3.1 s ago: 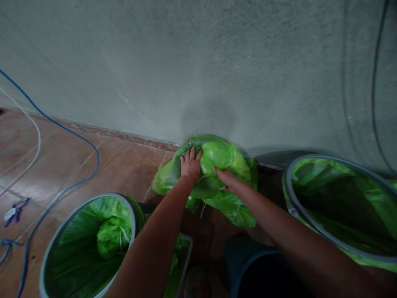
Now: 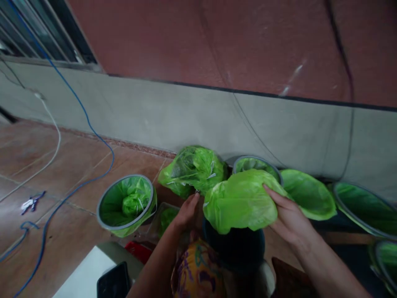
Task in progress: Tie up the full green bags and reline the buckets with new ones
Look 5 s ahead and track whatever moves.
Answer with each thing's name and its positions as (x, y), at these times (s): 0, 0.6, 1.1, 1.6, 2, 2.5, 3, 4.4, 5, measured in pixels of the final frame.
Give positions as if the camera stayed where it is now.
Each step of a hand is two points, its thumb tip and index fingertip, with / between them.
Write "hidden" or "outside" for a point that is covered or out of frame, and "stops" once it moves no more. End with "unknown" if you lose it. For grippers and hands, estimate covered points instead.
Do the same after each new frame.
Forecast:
new green bin liner: (243, 201) (268, 216) (304, 256) outside outside outside (309, 287) outside outside
left hand: (199, 196)/(198, 193) (190, 191)/(189, 184) (221, 241)/(204, 216) (278, 272)/(266, 238) outside/(288, 254) unknown
right hand: (261, 187)/(252, 183) (308, 202)/(317, 208) (350, 209)/(342, 209) (324, 236)/(310, 236) (292, 266)/(285, 263) outside/(305, 273) (316, 252)/(298, 232) outside outside/(368, 261)

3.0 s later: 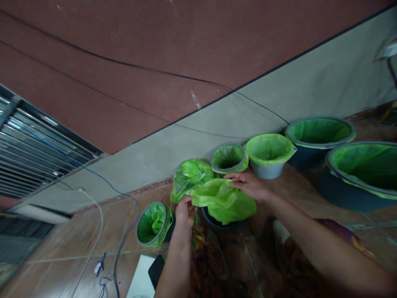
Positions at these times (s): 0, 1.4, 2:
new green bin liner: (223, 201) (228, 218) (242, 210)
left hand: (193, 198)/(191, 197) (205, 193)/(209, 194) (223, 207)/(222, 204)
right hand: (229, 184)/(222, 180) (241, 190)/(240, 191) (243, 176)/(240, 174)

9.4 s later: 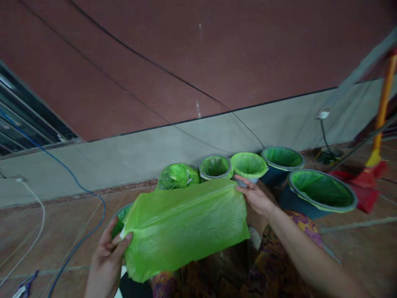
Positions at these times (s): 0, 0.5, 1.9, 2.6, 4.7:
new green bin liner: (186, 225) (192, 202) (182, 216) (209, 209) (217, 215)
left hand: (135, 233)/(118, 217) (140, 218)/(140, 204) (147, 202)/(146, 203) (206, 201)/(203, 197) (188, 219)/(183, 215)
right hand: (235, 187)/(234, 176) (241, 201)/(231, 186) (215, 193)/(218, 195) (208, 220)/(213, 211) (235, 194)/(237, 196)

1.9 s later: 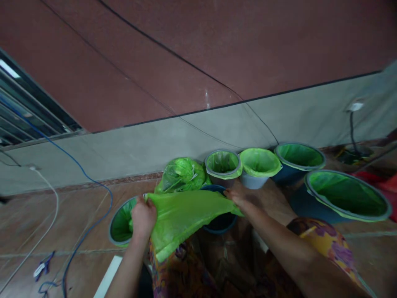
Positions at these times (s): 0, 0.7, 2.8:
new green bin liner: (186, 215) (215, 208) (222, 215)
left hand: (149, 200)/(149, 201) (212, 199)/(208, 195) (192, 216)/(187, 212)
right hand: (222, 191)/(225, 193) (213, 219)/(218, 210) (243, 193)/(245, 195)

